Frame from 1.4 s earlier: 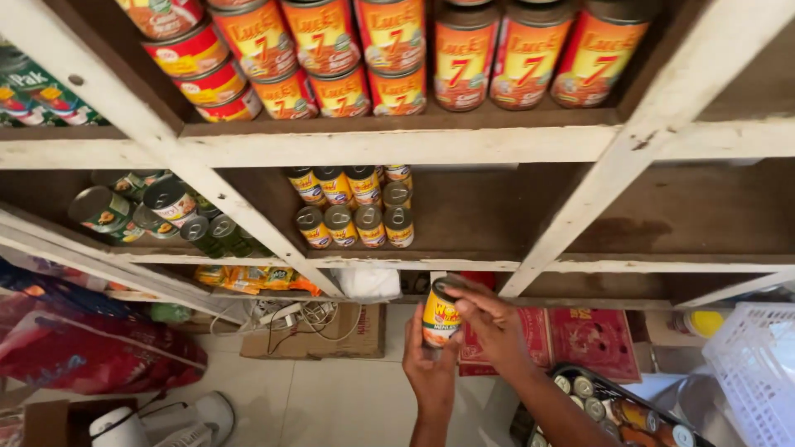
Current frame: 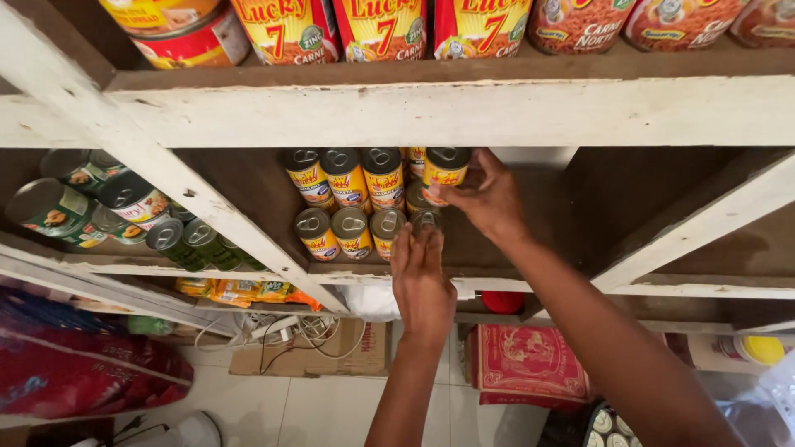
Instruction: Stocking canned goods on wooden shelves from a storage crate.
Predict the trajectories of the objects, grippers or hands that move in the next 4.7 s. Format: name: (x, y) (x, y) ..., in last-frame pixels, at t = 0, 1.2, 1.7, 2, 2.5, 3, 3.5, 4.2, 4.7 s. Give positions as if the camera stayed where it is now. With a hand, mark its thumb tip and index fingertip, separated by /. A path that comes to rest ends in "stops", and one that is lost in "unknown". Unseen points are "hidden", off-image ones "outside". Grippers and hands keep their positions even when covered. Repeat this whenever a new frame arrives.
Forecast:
yellow-labelled pull-tab can: (445, 174) (423, 175) stops
left hand: (432, 268)/(435, 230) (434, 268)/(435, 233) (436, 265)/(437, 234) (438, 273)/(440, 234) (501, 329)/(513, 302) outside outside outside outside
right hand: (434, 190)/(450, 150) (415, 192)/(432, 155) (417, 196)/(433, 162) (443, 213)/(465, 175) (522, 383)/(521, 369) outside outside outside outside

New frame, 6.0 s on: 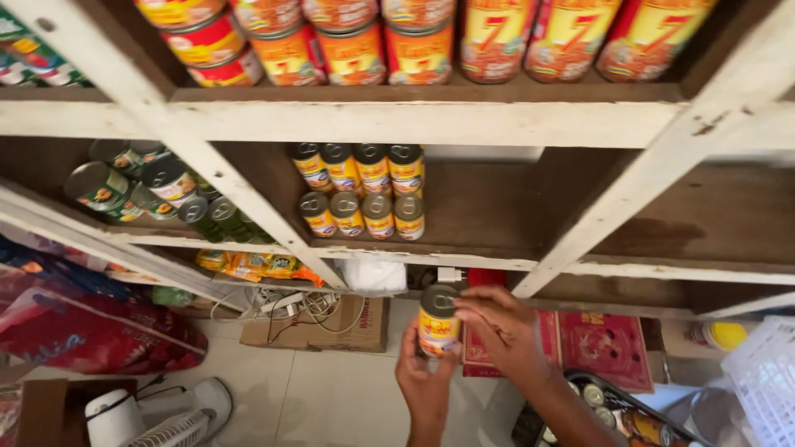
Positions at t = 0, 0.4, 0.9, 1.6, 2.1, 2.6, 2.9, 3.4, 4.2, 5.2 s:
yellow-labelled pull-tab can: (437, 320) (361, 252) (308, 180) (298, 183) (300, 180) (297, 193) stops
yellow-labelled pull-tab can: outside outside outside outside outside outside outside outside outside (649, 438)
left hand: (458, 348)/(425, 318) (379, 268)/(345, 246) (311, 231)/(297, 215) (286, 224)/(299, 212) (279, 224)/(299, 211) (287, 234)/(310, 222) (325, 256)/(343, 240) (457, 353)/(467, 342) (559, 440)/(562, 437) (616, 417)/(605, 402)
right hand: (464, 317)/(458, 303) (358, 264)/(368, 220) (302, 189)/(318, 155) (292, 191)/(305, 155) (298, 201)/(309, 183) (344, 194)/(331, 171) (367, 224)/(363, 206) (489, 357)/(487, 347) outside outside/(629, 433)

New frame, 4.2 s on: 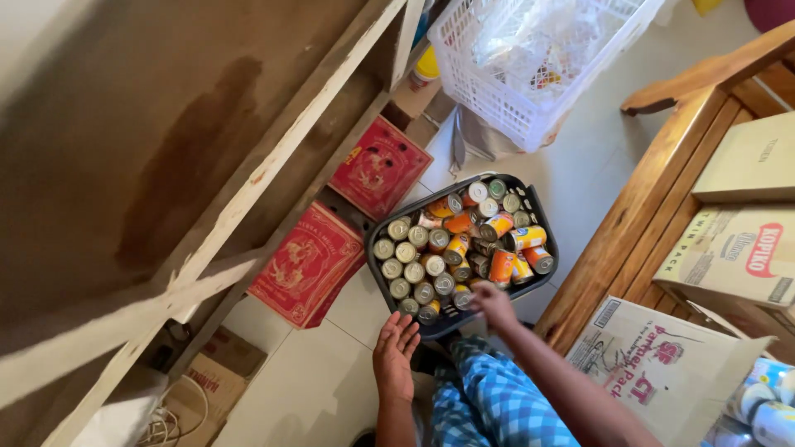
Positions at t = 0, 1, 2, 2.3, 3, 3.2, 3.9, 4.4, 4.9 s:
yellow-labelled pull-tab can: (501, 267) (429, 277) outside outside outside outside outside outside outside
left hand: (394, 328)/(397, 314) (394, 301)/(384, 279) outside outside outside outside outside outside outside
right hand: (472, 296)/(472, 288) (429, 300)/(421, 273) outside outside outside outside outside outside outside

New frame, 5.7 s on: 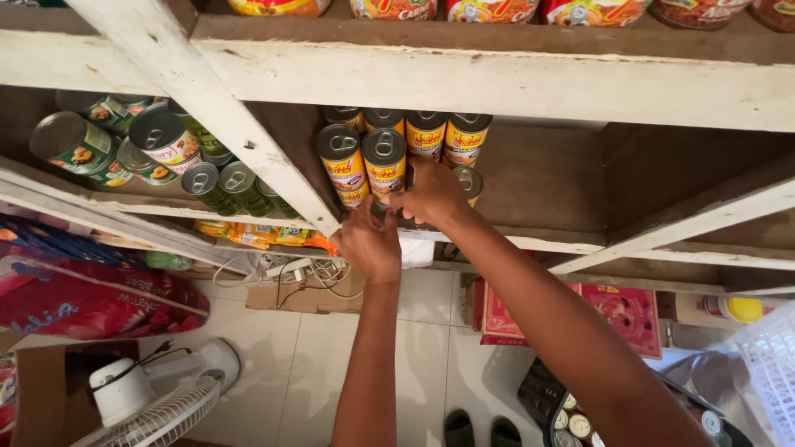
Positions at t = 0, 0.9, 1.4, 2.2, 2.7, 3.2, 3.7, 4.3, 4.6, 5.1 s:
left hand: (393, 212)/(370, 195) (401, 206)/(372, 193) (398, 208)/(369, 195) (405, 222)/(377, 214) (526, 368)/(514, 356) (583, 406)/(578, 397) (620, 422)/(618, 413) (684, 438)/(677, 427) (736, 436)/(716, 410) outside/(744, 403)
right hand: (384, 200)/(398, 176) (385, 206)/(407, 202) (400, 207)/(407, 183) (534, 330)/(533, 307) outside/(607, 438) outside outside outside outside outside/(785, 414)

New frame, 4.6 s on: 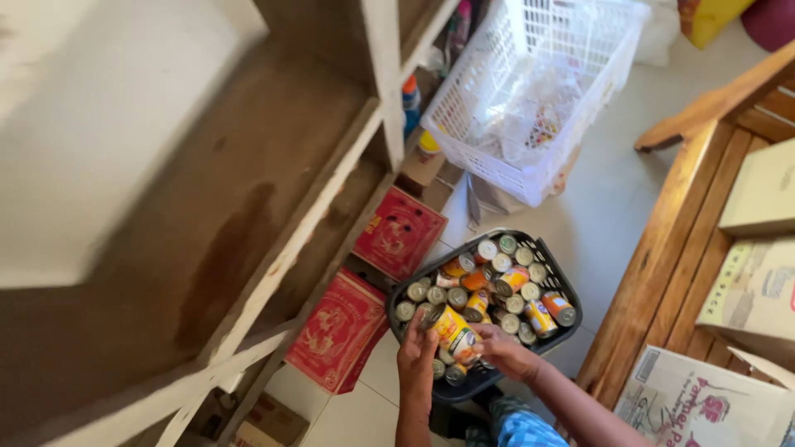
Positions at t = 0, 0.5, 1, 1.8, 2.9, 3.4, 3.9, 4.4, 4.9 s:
yellow-labelled pull-tab can: (452, 333) (361, 409) outside outside outside outside outside outside outside
left hand: (434, 332)/(423, 310) (395, 400)/(370, 368) outside outside outside outside outside outside outside
right hand: (477, 347)/(452, 340) (401, 415)/(383, 355) outside outside outside outside outside outside outside/(287, 446)

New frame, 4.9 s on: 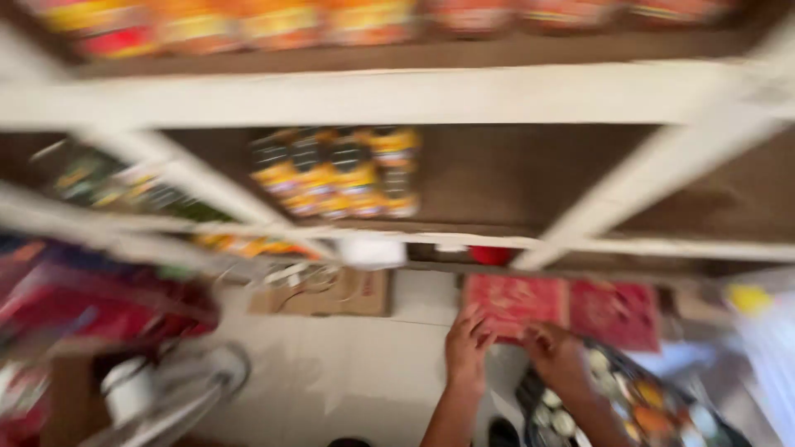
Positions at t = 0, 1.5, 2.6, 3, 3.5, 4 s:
yellow-labelled pull-tab can: hidden outside (667, 428) (585, 389) (511, 378) (450, 340)
left hand: (469, 318)/(473, 304) (546, 414)/(548, 410) (652, 444)/(618, 376) (589, 379)/(567, 344) (468, 361)/(491, 346) (406, 335)/(426, 320)
right hand: (524, 335)/(528, 325) outside outside/(659, 425) (621, 395)/(594, 397) (527, 402)/(530, 365) (469, 371)/(482, 358)

